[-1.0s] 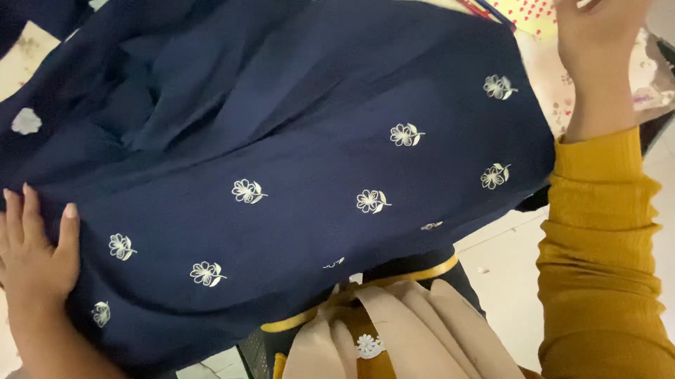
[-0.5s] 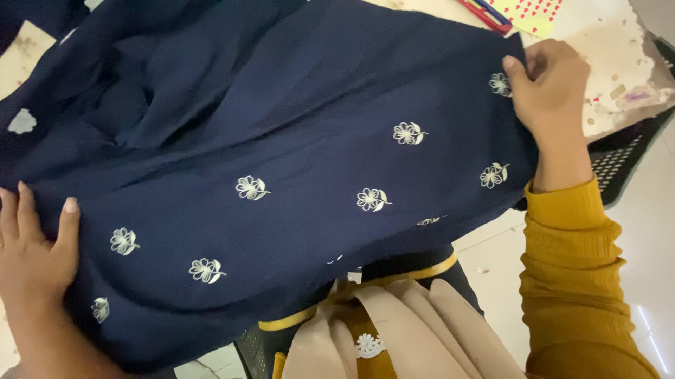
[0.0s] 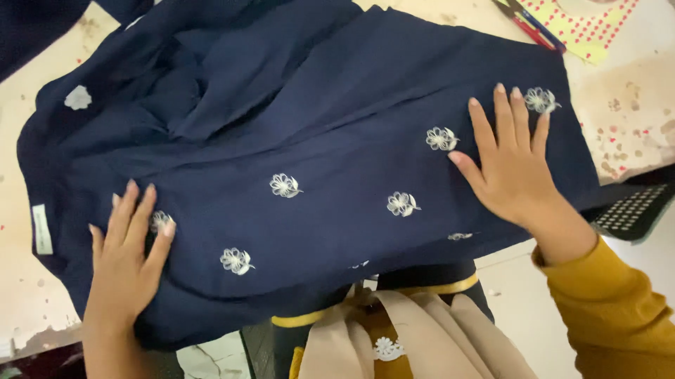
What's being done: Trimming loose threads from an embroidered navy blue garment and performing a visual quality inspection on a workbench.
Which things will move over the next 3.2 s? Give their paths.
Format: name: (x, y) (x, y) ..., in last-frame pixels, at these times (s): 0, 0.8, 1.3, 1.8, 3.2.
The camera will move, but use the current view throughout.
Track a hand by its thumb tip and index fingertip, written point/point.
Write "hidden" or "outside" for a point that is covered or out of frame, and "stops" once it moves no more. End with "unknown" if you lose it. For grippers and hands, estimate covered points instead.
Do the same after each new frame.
navy blue garment with white embroidered flowers: (339, 182) (288, 98) (281, 102) (287, 98) (279, 126)
left hand: (157, 224)/(141, 188) (260, 224)/(220, 178) (259, 216)/(217, 171) (87, 350)/(67, 354) (71, 226)/(56, 198)
right hand: (455, 151)/(474, 98) (417, 196)/(405, 151) (534, 126)/(540, 87) (462, 125)/(473, 78) (481, 131)/(481, 90)

